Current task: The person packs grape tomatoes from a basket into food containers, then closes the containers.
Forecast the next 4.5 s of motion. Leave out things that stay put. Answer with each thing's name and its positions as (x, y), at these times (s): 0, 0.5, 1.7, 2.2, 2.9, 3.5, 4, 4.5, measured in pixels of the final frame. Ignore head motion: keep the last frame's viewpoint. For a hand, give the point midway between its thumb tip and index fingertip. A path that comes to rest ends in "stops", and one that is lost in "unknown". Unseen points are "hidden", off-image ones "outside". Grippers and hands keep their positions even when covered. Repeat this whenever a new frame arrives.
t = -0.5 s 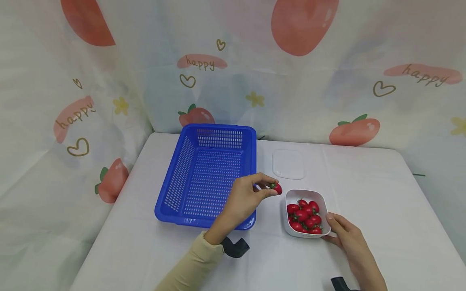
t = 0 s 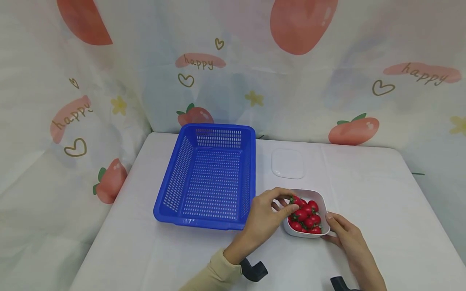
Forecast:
red grape tomato: (296, 201) (298, 213) hidden hidden hidden hidden hidden hidden
translucent square container lid: (288, 163) (288, 163) (288, 163) (288, 163) (288, 163) (292, 166) (298, 167) (308, 165)
left hand: (305, 201) (314, 215) (314, 215) (304, 180) (283, 160) (282, 161) (284, 162) (297, 165)
right hand: (332, 212) (332, 212) (332, 211) (333, 187) (325, 160) (323, 162) (324, 166) (334, 166)

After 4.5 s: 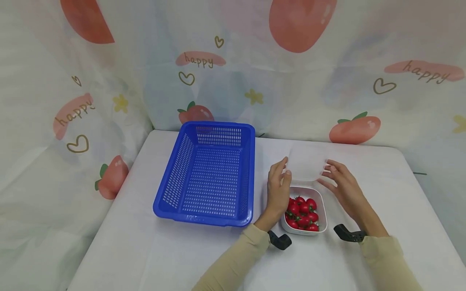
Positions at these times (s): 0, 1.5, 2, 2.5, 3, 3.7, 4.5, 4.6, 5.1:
translucent square container lid: (307, 163) (318, 194) (309, 204) (306, 209) stops
left hand: (296, 164) (305, 185) (295, 192) (294, 199) (292, 198) (296, 187) (296, 187) (295, 188) (298, 184)
right hand: (333, 165) (351, 197) (340, 214) (337, 220) (335, 217) (329, 193) (326, 190) stops

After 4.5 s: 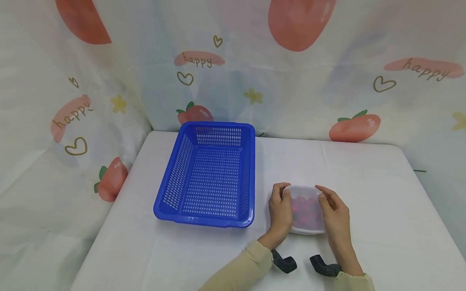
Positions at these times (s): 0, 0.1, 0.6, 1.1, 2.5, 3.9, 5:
left hand: (297, 187) (296, 188) (298, 184) (298, 182) (297, 182) (296, 203) (294, 191)
right hand: (326, 189) (326, 190) (324, 188) (323, 189) (334, 207) (327, 214) (323, 216)

